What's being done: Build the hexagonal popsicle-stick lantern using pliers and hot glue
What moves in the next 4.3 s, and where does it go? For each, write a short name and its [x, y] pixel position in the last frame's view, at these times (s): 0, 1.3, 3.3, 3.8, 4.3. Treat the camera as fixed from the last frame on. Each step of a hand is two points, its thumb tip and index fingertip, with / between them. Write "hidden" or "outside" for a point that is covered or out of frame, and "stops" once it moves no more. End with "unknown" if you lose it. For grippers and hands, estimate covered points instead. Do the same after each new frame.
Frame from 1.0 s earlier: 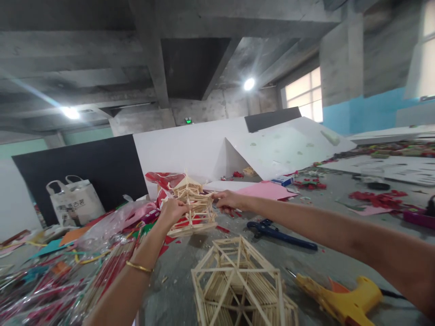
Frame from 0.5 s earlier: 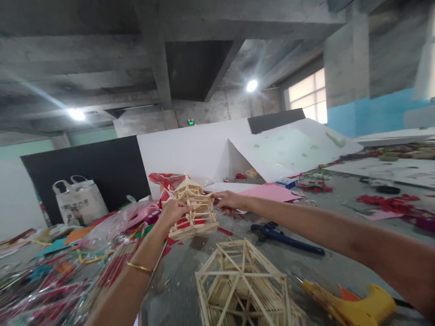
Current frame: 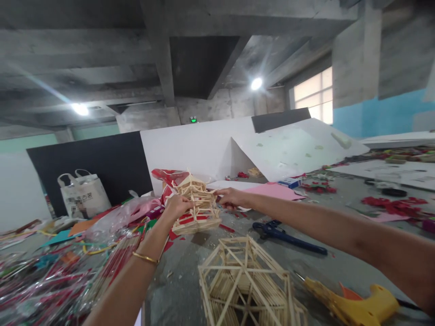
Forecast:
wooden stick pagoda with tiered roof: [196, 206] [190, 214] [187, 211] [192, 211] [196, 209]
left hand: [196, 204]/[191, 210] [186, 200]/[190, 200] [168, 217]/[165, 205] [180, 219]/[178, 202] [181, 219]/[181, 202]
right hand: [221, 205]/[211, 197] [215, 211]/[206, 205] [208, 211]/[205, 207] unknown

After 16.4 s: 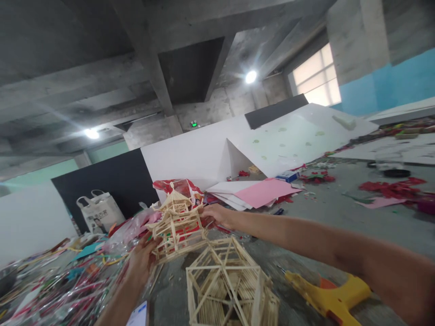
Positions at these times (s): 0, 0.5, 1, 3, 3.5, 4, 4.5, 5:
wooden stick pagoda with tiered roof: [178, 225] [180, 224] [180, 219] [180, 216] [182, 212] stops
left hand: [162, 239]/[158, 228] [165, 238]/[158, 227] [165, 230]/[161, 218] [165, 233]/[162, 219] [169, 226]/[166, 217] [172, 224]/[170, 214] stops

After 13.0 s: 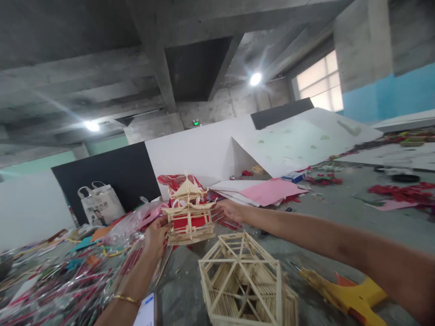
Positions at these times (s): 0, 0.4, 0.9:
wooden stick pagoda with tiered roof: [190, 211] [191, 209] [185, 203]
left hand: [176, 224]/[173, 215] [178, 220]/[175, 211] [169, 214]/[164, 204]
right hand: [215, 209]/[210, 212] [217, 205]/[212, 207] [215, 194]/[209, 197]

